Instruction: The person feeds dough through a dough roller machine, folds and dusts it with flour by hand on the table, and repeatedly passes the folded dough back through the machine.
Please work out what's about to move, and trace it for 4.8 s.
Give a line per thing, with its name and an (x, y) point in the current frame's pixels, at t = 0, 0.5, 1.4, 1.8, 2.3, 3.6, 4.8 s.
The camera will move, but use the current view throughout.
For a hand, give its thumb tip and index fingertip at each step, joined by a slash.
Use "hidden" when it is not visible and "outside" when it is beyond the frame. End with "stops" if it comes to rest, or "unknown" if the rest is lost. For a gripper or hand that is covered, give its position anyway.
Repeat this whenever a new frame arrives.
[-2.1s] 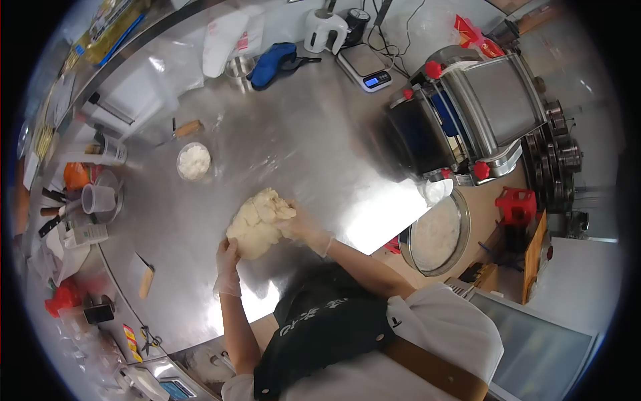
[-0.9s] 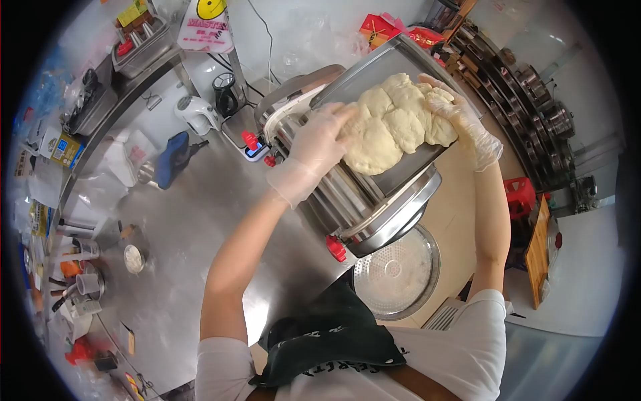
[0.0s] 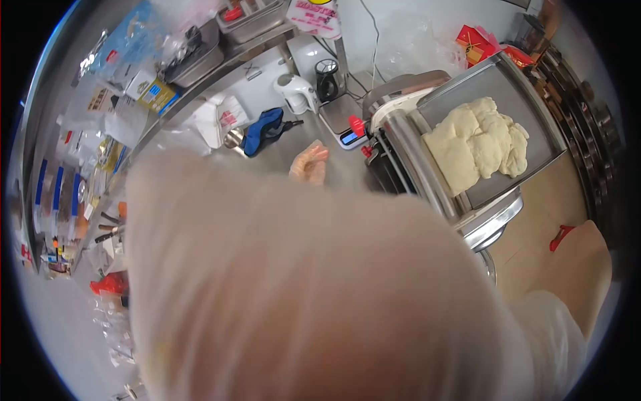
pale yellow dough: (477, 143) (469, 148) (463, 153) (454, 155) (449, 160) (403, 187) (376, 203)
left hand: (323, 161)/(317, 147) (290, 177)/(289, 163) (402, 176)/(410, 172) (392, 184)/(402, 176) (388, 189)/(392, 177) (369, 202)/(370, 191) (357, 215)/(367, 208)
right hand: (337, 268)/(322, 240) (368, 198)/(355, 175) (478, 128)/(477, 105) (469, 133)/(471, 106) (467, 131)/(473, 102) (391, 215)/(395, 206) (360, 232)/(356, 229)

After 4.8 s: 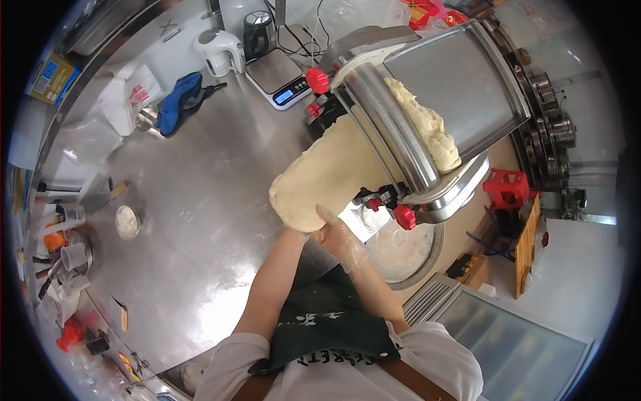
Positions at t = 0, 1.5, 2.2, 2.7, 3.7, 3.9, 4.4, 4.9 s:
pale yellow dough: (335, 168) (305, 187) (228, 244) (194, 272) stops
digital kitchen scale: (278, 78) (278, 78) (278, 78) (278, 78) (274, 79) (274, 85) (271, 82) (257, 81)
right hand: (321, 205)/(314, 201) (370, 159)/(357, 146) (266, 206)/(265, 202) (273, 216)/(270, 214) (307, 67)/(314, 70) (307, 77)/(306, 81) (309, 78)/(303, 78) (306, 80)/(298, 79)

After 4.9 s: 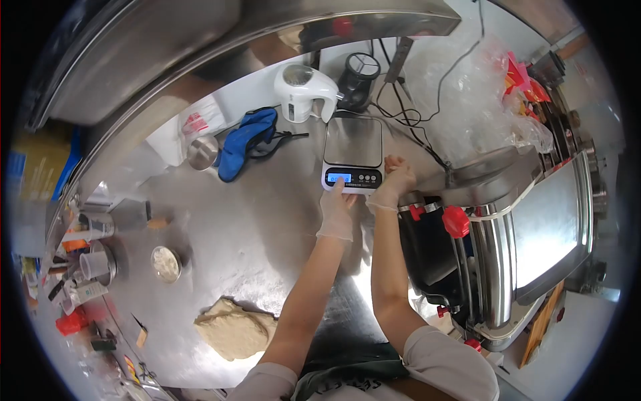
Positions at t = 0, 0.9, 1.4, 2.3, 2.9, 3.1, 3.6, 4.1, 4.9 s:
pale yellow dough: (235, 330) (235, 330) (235, 330) (239, 328) (237, 328) (236, 327) (232, 344) (246, 323) (274, 333)
digital kitchen scale: (354, 152) (138, 339) (103, 321) stops
left hand: (339, 178)/(338, 177) (152, 353)/(154, 346) (116, 327)/(117, 325) (195, 329)/(185, 321) (209, 340)/(197, 333) (211, 344)/(200, 336) (202, 352)/(189, 340) (230, 333)/(211, 319) (237, 334)/(230, 322)
right hand: (404, 159)/(395, 155) (323, 280)/(325, 270) (292, 306)/(299, 295) (230, 316)/(235, 303) (241, 339)/(245, 327) (241, 338)/(247, 329) (208, 384)/(206, 375) (245, 346)/(235, 329) (282, 354)/(283, 337)

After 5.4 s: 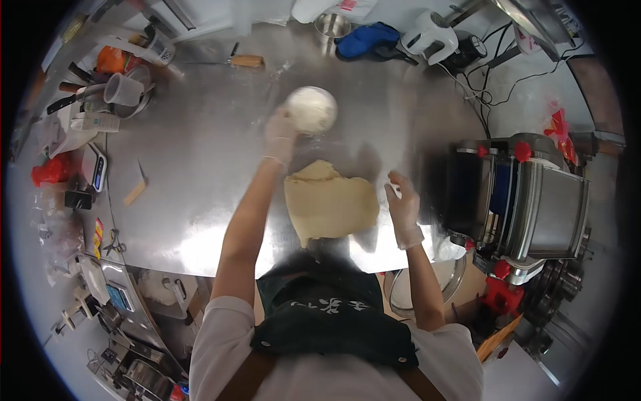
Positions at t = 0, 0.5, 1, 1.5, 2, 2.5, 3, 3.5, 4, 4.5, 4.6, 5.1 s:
pale yellow dough: (329, 204) (329, 204) (329, 204) (330, 199) (335, 203) (337, 191) (336, 196) (334, 195) (343, 192) (334, 196) (335, 196) (554, 239)
small bowl of flour: (311, 110) (359, 129) stops
left hand: (291, 117)/(295, 110) (295, 135)/(286, 125) (272, 204)/(252, 194) (325, 224)/(317, 207) (307, 225)/(302, 210) (343, 210)/(335, 186) (310, 217)/(304, 198) (308, 198)/(286, 181) (285, 212)/(270, 197) (302, 188)/(300, 183) (304, 191)/(304, 185) (520, 228)/(520, 215)
right hand: (386, 186)/(392, 173) (355, 139)/(357, 132) (349, 197)/(344, 184) (361, 182)/(362, 170) (365, 224)/(366, 208) (343, 206)/(345, 184) (361, 136)/(357, 127) (355, 169)/(348, 159) (295, 211)/(295, 192) (366, 184)/(370, 182) (361, 190)/(369, 183) (573, 251)/(586, 234)

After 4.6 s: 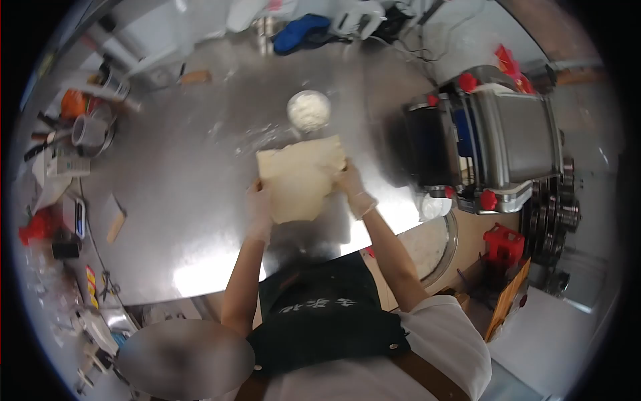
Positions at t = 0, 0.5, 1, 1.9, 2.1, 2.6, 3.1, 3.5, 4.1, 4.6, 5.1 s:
pale yellow dough: (301, 177) (532, 145) (539, 142) (519, 136) (528, 139) (536, 139) (524, 137) (501, 135) (492, 135) (485, 134) (474, 138)
left hand: (270, 182)/(269, 177) (485, 141)/(482, 132) (532, 135)/(544, 116) (516, 119)/(511, 102) (442, 103)/(440, 104) (457, 124)/(462, 127) (464, 132)/(468, 130) (453, 131)/(455, 128) (446, 135)/(447, 132) (441, 138)/(443, 137) (433, 139)/(435, 137)
right hand: (324, 166)/(332, 159) (551, 148)/(559, 130) (552, 125)/(555, 115) (534, 124)/(548, 116) (546, 127)/(560, 122) (543, 131)/(558, 127) (545, 135)/(558, 130) (545, 135)/(557, 129) (542, 134)/(554, 127) stops

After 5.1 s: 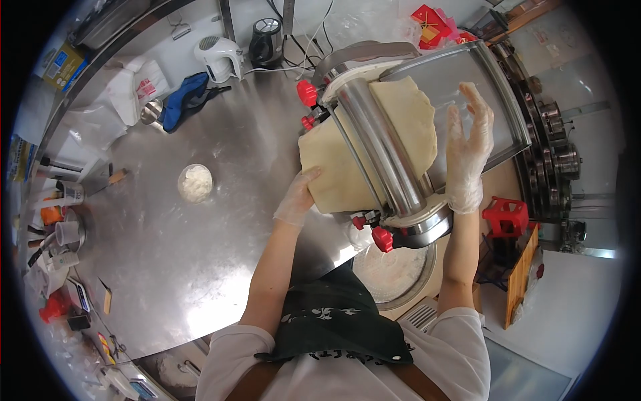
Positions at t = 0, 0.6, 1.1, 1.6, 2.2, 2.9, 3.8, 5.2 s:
pale yellow dough: (356, 155) (349, 182) (329, 184) (291, 190) (212, 253) (171, 275) (180, 270) (180, 270)
left hand: (319, 169)/(327, 163) (294, 184)/(298, 173) (270, 201)/(269, 181) (250, 212)/(253, 193) (197, 267)/(202, 250) (198, 269)/(179, 254) (309, 66)/(325, 100) (327, 87)/(316, 96)
right hand: (452, 109)/(466, 87) (354, 302)/(336, 291) (331, 169)/(320, 164) (351, 164)/(343, 157) (284, 204)/(276, 199) (209, 268)/(199, 244) (453, 204)/(459, 193) (445, 203)/(452, 193)

